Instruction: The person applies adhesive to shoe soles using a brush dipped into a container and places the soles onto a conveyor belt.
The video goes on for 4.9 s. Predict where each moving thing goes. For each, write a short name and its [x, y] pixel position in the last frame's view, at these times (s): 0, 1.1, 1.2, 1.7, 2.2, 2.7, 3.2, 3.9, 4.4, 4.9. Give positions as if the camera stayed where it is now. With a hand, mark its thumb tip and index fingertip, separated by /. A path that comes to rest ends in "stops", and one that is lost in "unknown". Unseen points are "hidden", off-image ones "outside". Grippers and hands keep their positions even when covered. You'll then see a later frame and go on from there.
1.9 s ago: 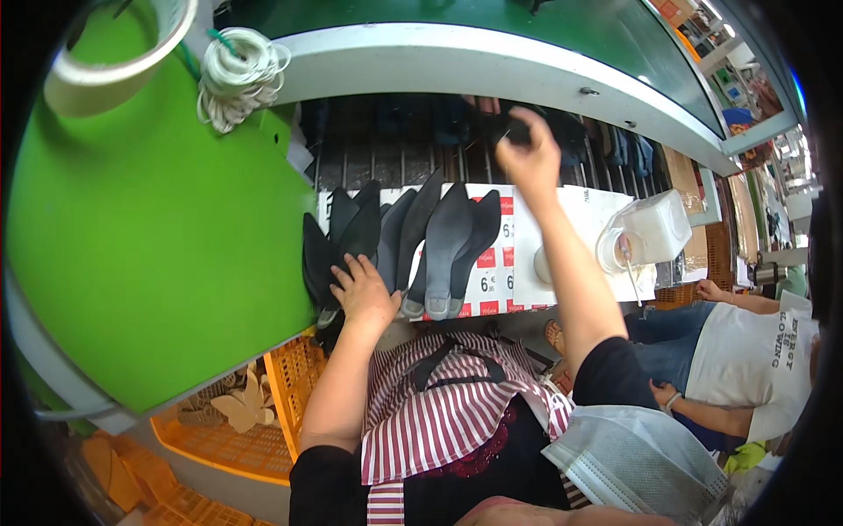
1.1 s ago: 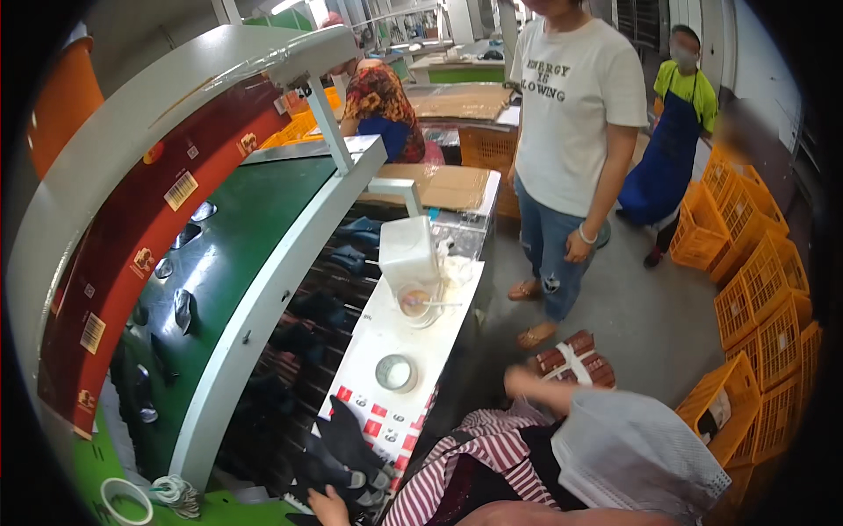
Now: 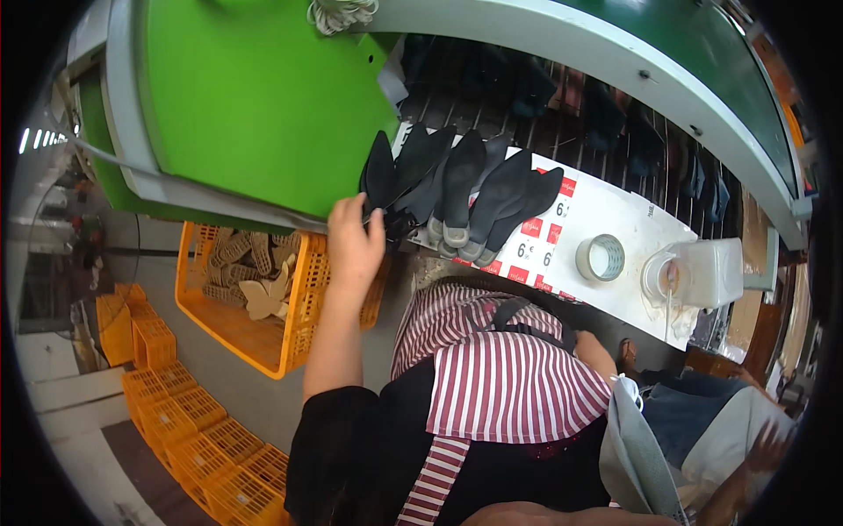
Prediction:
pair of black soles with dark heels: [378, 178] [380, 195] [382, 195] [368, 164] [524, 217] [574, 200] [604, 299] [434, 169] [440, 193] [440, 193]
left hand: [375, 211]/[361, 196] [378, 222]/[363, 217] [378, 223]/[365, 220] [352, 196]/[352, 168] [489, 258]/[488, 254] [524, 245]/[539, 231] [548, 312]/[558, 302] [417, 206]/[422, 193] [500, 336]/[537, 264] [568, 467]/[605, 479]
right hand: [570, 343]/[571, 340] [400, 247]/[386, 235] [401, 250]/[388, 236] [416, 207]/[410, 188] [543, 221]/[538, 207] [786, 360]/[789, 347] [599, 313]/[603, 289] [523, 289]/[531, 260] [584, 319]/[582, 299] [624, 374]/[644, 334]

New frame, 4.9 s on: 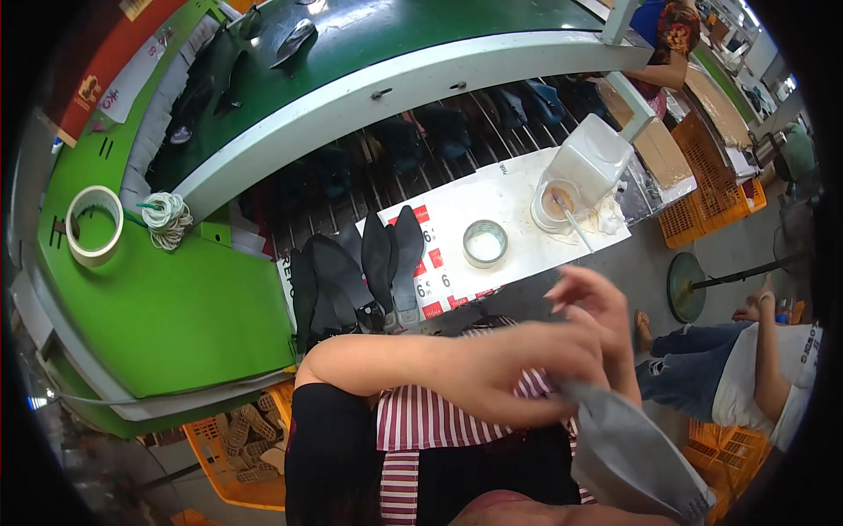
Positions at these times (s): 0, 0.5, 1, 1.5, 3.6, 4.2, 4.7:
left hand: [559, 411]/[602, 396] [525, 456]/[603, 333] [476, 497]/[506, 459] outside unknown
right hand: [567, 310]/[562, 269] [647, 455]/[675, 442] [599, 505]/[663, 485] [613, 507]/[615, 506] [555, 471]/[523, 463] [526, 374]/[500, 341] [587, 230]/[597, 223]

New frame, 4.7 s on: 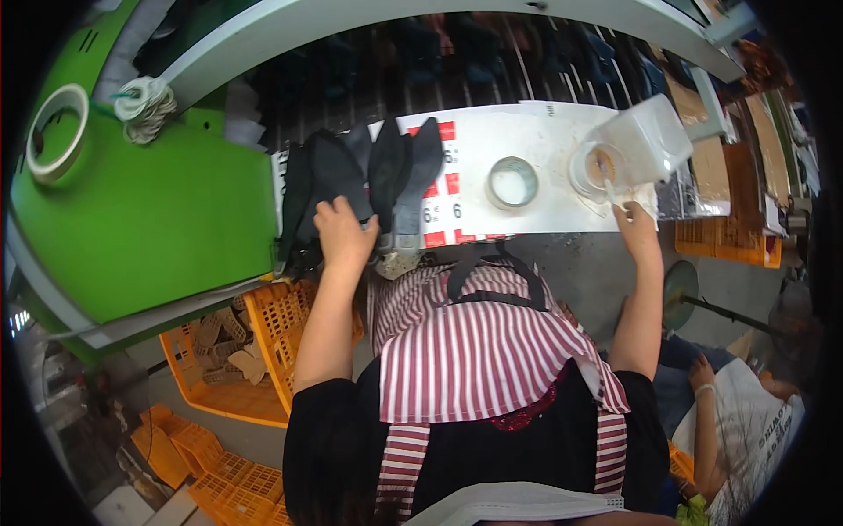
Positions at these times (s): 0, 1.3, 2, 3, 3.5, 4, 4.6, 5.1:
pink-headed glue brush: [611, 188] [593, 186] [599, 188] [572, 185] [523, 185] [508, 203] [557, 144] [506, 183]
dark pointed sole with clear heel: hidden [311, 186] [290, 197] [489, 193] [484, 199] stops
left hand: [367, 220]/[340, 202] [307, 230]/[306, 221] [275, 237]/[280, 227] [441, 251]/[453, 229] [435, 254]/[447, 231] [431, 250]/[442, 228] [429, 247]/[440, 228] [421, 238]/[432, 219]
right hand: [613, 207]/[624, 203] [600, 210]/[600, 203] [602, 211]/[600, 203] [580, 218]/[580, 204] [543, 219]/[537, 202] [541, 223]/[534, 206] [568, 175]/[566, 164] [539, 204]/[530, 189]

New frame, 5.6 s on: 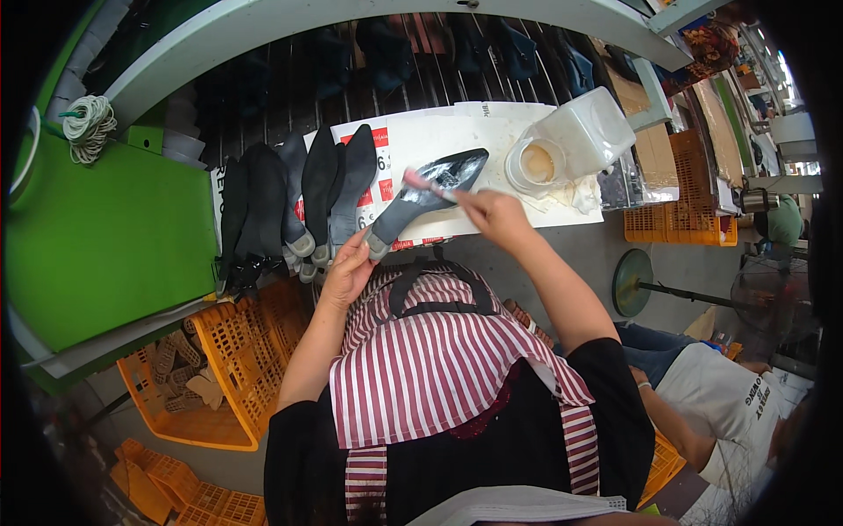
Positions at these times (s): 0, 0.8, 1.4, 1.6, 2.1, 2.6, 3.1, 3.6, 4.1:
pink-headed glue brush: [436, 189] [420, 197] [417, 213] [420, 242] [437, 208] [445, 229] [463, 220] [510, 192] [515, 166]
dark pointed sole with clear heel: [424, 196] [425, 195] [425, 194] [424, 194] [427, 194] [427, 194] [445, 197] [439, 203] [426, 207]
left hand: [364, 244]/[377, 223] [363, 242]/[380, 225] [362, 242]/[378, 226] [359, 239]/[377, 224] [360, 239]/[377, 223] [364, 243]/[381, 225] [412, 268]/[422, 242] [397, 273]/[410, 250] [380, 275]/[393, 248]
right hand: [468, 202]/[458, 190] [453, 217]/[443, 204] [453, 228]/[441, 213] [457, 249]/[444, 236] [471, 233]/[460, 220] [478, 246]/[467, 231] [487, 248]/[484, 231] [517, 222]/[515, 208] [527, 199]/[528, 183]

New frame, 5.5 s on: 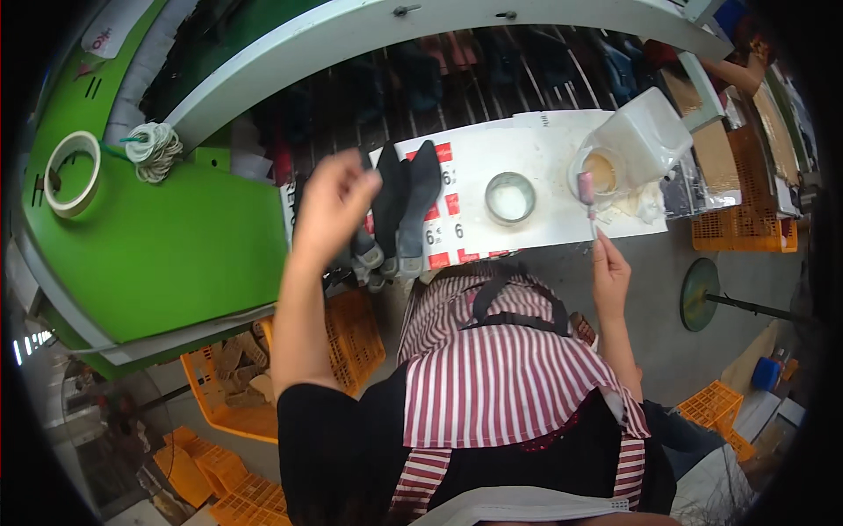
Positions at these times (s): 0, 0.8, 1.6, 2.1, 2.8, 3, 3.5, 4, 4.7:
pink-headed glue brush: [590, 208] [566, 210] [604, 191] [601, 189] [543, 204] [534, 204] [564, 172] [522, 196] [512, 183]
dark pointed sole with clear heel: [389, 200] [390, 192] [410, 205] [493, 211] [491, 217] [491, 217] [489, 215] stops
left hand: [374, 179]/[360, 160] [375, 236]/[360, 227] [388, 247]/[394, 216] [456, 242]/[470, 234] [452, 282]/[464, 252] [451, 279]/[462, 250] [442, 272]/[452, 245] [438, 267]/[446, 241] [433, 260]/[443, 237]
right hand: [596, 245]/[594, 230] [570, 239]/[568, 225] [611, 214]/[612, 206] [610, 211]/[609, 204] [563, 236]/[560, 220] [555, 230]/[551, 216] [574, 203]/[572, 191] [551, 216]/[544, 201] [538, 210]/[529, 196]

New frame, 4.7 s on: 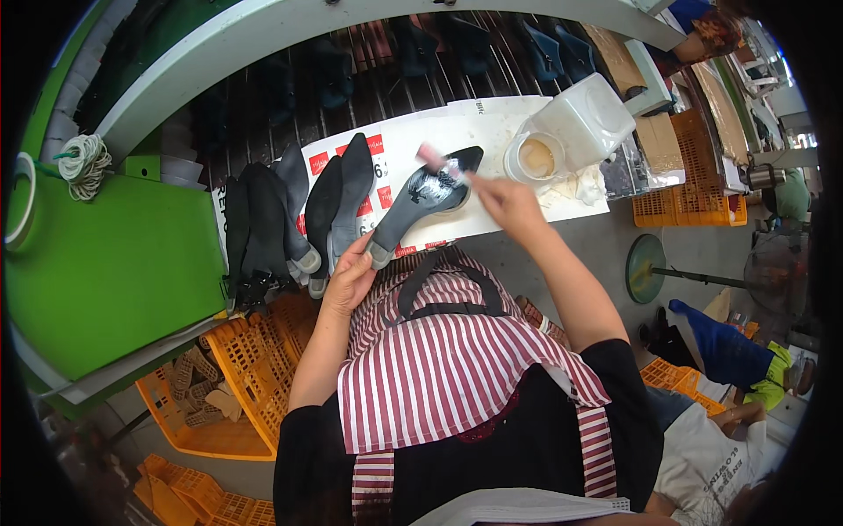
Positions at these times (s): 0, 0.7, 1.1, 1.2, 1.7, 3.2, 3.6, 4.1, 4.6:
pink-headed glue brush: [449, 170] [433, 175] [416, 205] [410, 235] [417, 231] [467, 218] [462, 211] [505, 167] [514, 160]
dark pointed sole with clear heel: [425, 199] [423, 198] [422, 198] [425, 197] [424, 196] [439, 202] [438, 206] [436, 207] [411, 208]
right hand: [477, 196]/[467, 182] [463, 205]/[453, 191] [452, 226]/[440, 211] [448, 240]/[434, 229] [454, 248]/[441, 235] [489, 247]/[485, 229] [492, 235]/[487, 219] [516, 196]/[513, 182] [531, 192]/[530, 176]

